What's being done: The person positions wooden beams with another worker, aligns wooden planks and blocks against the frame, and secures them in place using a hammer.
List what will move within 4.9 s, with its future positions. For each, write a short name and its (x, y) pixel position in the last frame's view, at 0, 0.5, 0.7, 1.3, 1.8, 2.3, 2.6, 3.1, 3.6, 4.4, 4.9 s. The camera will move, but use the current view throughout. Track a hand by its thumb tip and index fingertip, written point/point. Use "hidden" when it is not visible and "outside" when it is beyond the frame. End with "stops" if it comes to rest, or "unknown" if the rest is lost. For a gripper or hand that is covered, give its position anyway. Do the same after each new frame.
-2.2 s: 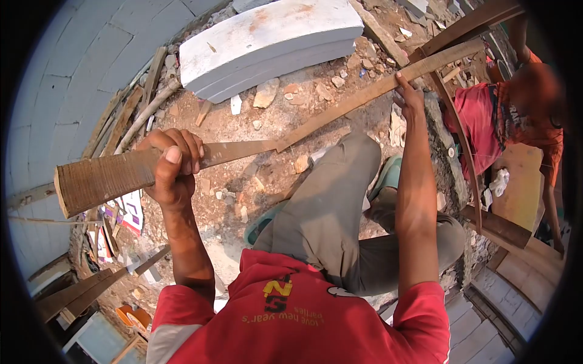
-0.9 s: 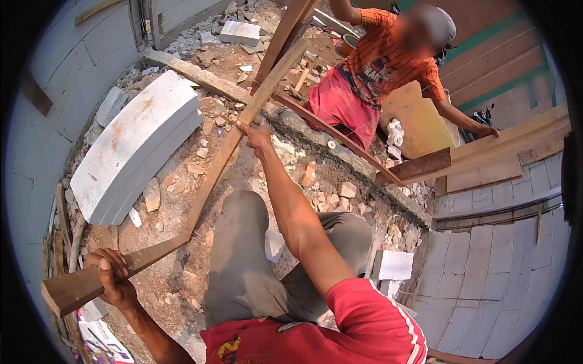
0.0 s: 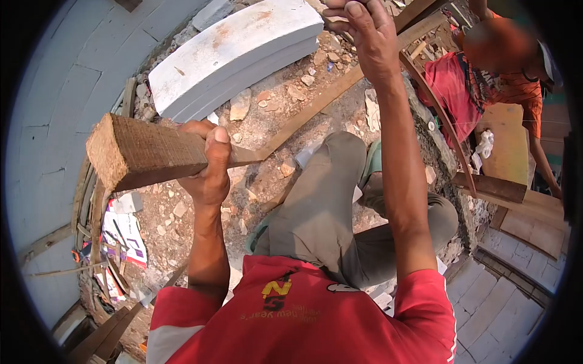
square wooden stake: (178, 152) (134, 123) (131, 148) (114, 129) (85, 182) (209, 139) (198, 109) (131, 159) (140, 168) (142, 184) (174, 176)
hammer with wooden handle: (284, 191) (284, 191) (284, 191) (284, 191) hidden hidden hidden (261, 219) (172, 352) hidden hidden
left hand: (222, 131)/(216, 141) (234, 140)/(220, 130) (229, 152)/(214, 139) (266, 196)/(260, 185) (290, 193)/(287, 184) (293, 192)/(290, 184) (284, 197)/(277, 197) (289, 238)/(280, 244) (319, 280)/(308, 277) outside/(254, 352) outside/(289, 351)
right hand: (348, 13)/(345, 9) (96, 196)/(126, 155) (99, 204)/(124, 172) (96, 191)/(119, 166) (94, 205)/(99, 172) (103, 185)/(104, 151) (100, 173)/(112, 131) (105, 176)/(116, 141) (146, 206)/(131, 176) (161, 230)/(158, 210) (186, 216)/(167, 199)

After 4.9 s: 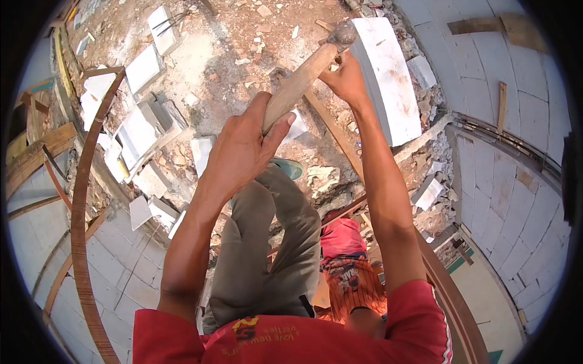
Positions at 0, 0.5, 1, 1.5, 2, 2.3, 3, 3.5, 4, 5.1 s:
square wooden stake: (333, 62) (323, 56) (319, 58) (316, 64) (314, 66) (316, 64) (318, 73) (323, 69) (322, 70) (322, 76)
hammer with wooden handle: (296, 86) (284, 71) (275, 86) (279, 90) (277, 94) (72, 56) (282, 104) (284, 102) (281, 94) (288, 107)
left hand: (293, 120)/(270, 107) (288, 120)/(261, 111) (270, 124)/(246, 123) (273, 126)/(249, 119) (270, 127)/(247, 122) (223, 135)/(235, 120) (276, 124)/(258, 113) (277, 127)/(258, 121) (281, 128)/(263, 122) (289, 130)/(267, 127)
right hand: (314, 62)/(321, 52) (308, 66)/(320, 56) (306, 70)/(316, 60) (305, 72)/(316, 58) (304, 75)/(313, 63) (307, 76)/(316, 65) (310, 80)/(318, 67) (312, 80)/(320, 70) stops

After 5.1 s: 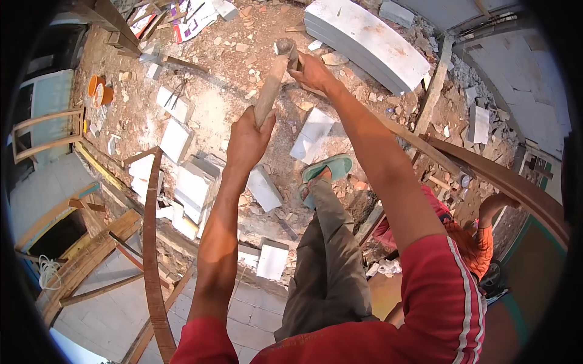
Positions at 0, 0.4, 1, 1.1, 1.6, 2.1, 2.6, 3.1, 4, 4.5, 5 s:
hammer with wooden handle: (269, 93) (160, 85) (272, 98) (268, 95) (270, 90) (278, 91) (274, 97) (272, 98) (215, 76) (197, 64) (208, 63)
left hand: (275, 107)/(263, 116) (242, 93)/(244, 99) (271, 110)/(264, 119) (275, 108)/(267, 123) (276, 106)/(263, 121) (285, 108)/(274, 118) (282, 105)/(272, 118) (279, 105)/(270, 117) (208, 71)/(240, 66) (193, 45)/(230, 58) (207, 53)/(235, 68)

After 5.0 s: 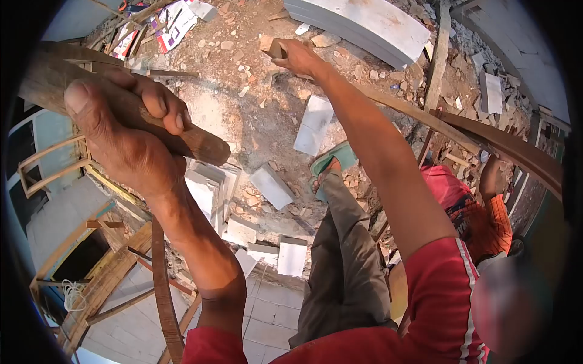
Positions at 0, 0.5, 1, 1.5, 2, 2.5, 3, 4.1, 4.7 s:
hammer with wooden handle: (105, 98) (115, 71) (124, 64) (154, 60) (161, 77) (192, 67) (221, 69) (155, 57) (119, 74)
left hand: (94, 93)/(146, 86) (131, 84)/(173, 88) (148, 75)/(180, 86) (176, 65)/(195, 83) (173, 70)/(193, 88) (208, 74)/(217, 95) (233, 81)/(235, 101) (188, 69)/(203, 82) (128, 72)/(163, 74)

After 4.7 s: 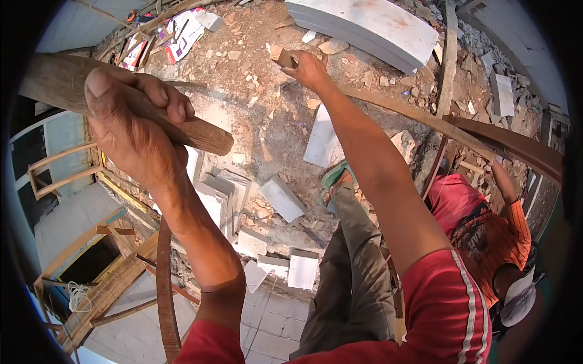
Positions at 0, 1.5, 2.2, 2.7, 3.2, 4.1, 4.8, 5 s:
hammer with wooden handle: (96, 88) (249, 105) (181, 75) (232, 87) (262, 108) (159, 94) (260, 104) (239, 98)
left hand: (101, 86)/(143, 85) (258, 109)/(255, 127) (198, 85)/(215, 101) (243, 91)/(245, 115) (272, 112)/(269, 130) (163, 74)/(199, 77) (265, 118)/(264, 127) (251, 101)/(250, 124)

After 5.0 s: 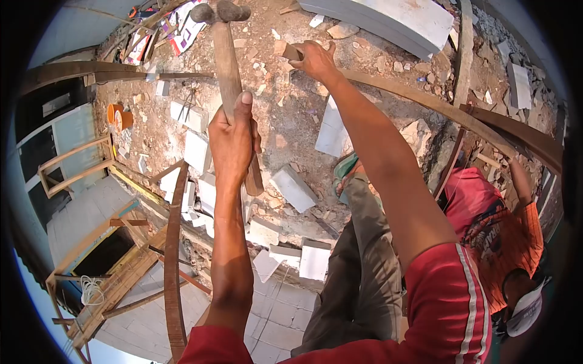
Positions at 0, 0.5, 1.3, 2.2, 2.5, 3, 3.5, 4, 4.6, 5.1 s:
hammer with wooden handle: (231, 89) (266, 100) (121, 99) (271, 100) (144, 96) (204, 89) (256, 97) (273, 99) (269, 99) (278, 100)
left hand: (244, 92)/(246, 118) (276, 105)/(273, 121) (102, 92)/(147, 90) (277, 100)/(274, 117) (119, 80)/(163, 82) (209, 81)/(225, 99) (267, 96)/(266, 119) (280, 103)/(279, 119) (279, 101)/(280, 119) (275, 109)/(277, 118)

